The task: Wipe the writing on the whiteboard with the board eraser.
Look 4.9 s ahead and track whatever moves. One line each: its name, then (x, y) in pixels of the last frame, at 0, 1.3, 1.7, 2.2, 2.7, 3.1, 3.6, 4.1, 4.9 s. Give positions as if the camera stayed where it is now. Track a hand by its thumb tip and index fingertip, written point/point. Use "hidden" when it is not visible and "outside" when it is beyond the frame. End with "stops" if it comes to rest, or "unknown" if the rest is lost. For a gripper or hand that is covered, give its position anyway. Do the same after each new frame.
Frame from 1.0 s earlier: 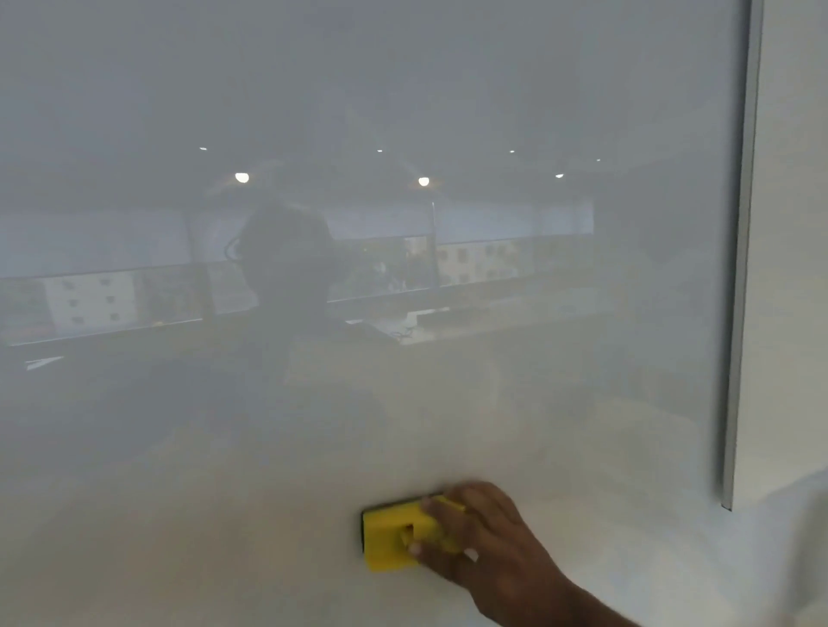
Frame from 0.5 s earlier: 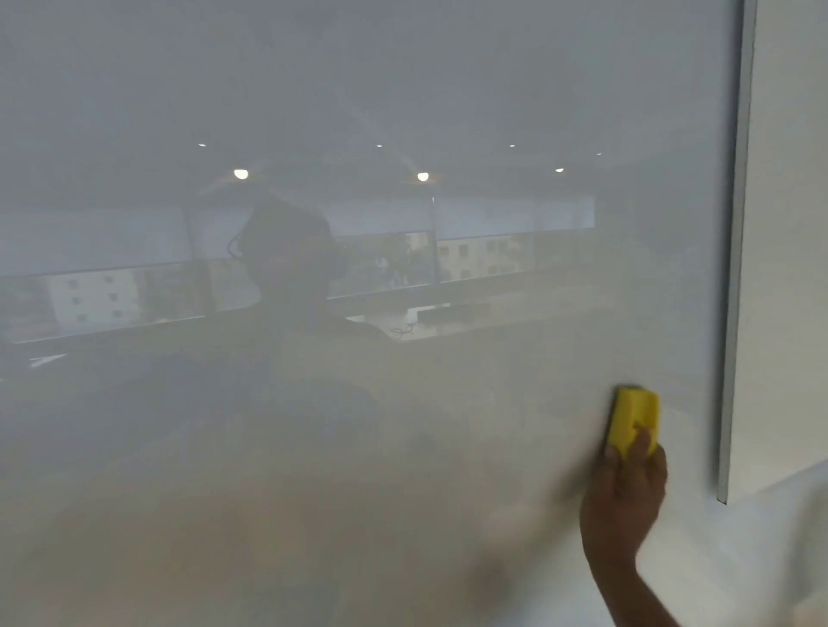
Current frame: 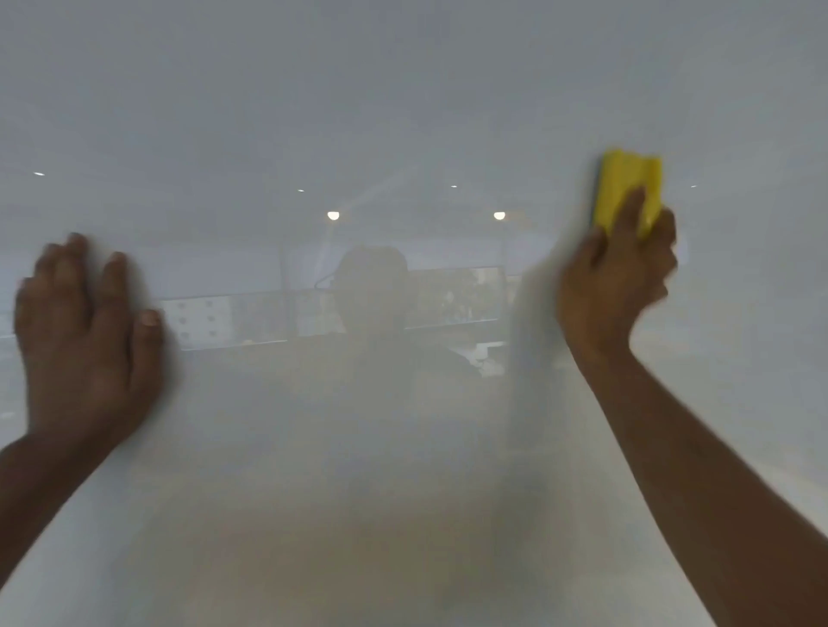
yellow board eraser: (629, 197) (18, 438) (181, 260) outside (546, 357) outside (256, 235) (170, 596) (444, 387)
left hand: (136, 306)/(97, 253) outside outside outside outside outside outside outside (204, 382)/(176, 321)
right hand: (605, 230)/(646, 183) (103, 476)/(31, 455) (238, 281)/(217, 247) outside (520, 422)/(543, 372) outside (278, 289)/(266, 226) (250, 565)/(176, 563) (455, 456)/(433, 432)

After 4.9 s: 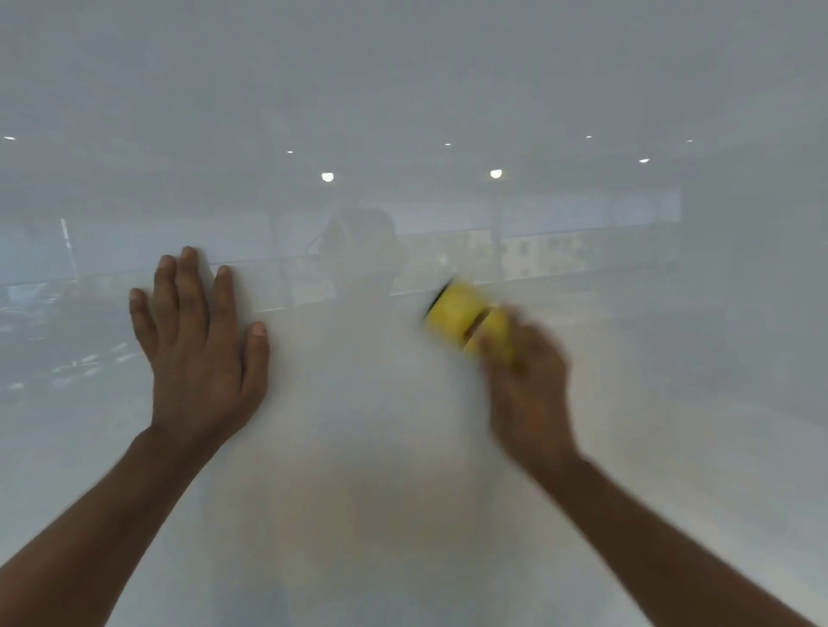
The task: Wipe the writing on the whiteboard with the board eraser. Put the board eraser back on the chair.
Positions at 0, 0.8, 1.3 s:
yellow board eraser: (471, 322) (624, 518) outside
left hand: (253, 322)/(221, 266) (508, 483)/(484, 426) outside
right hand: (483, 382)/(462, 362) (651, 558)/(639, 520) outside

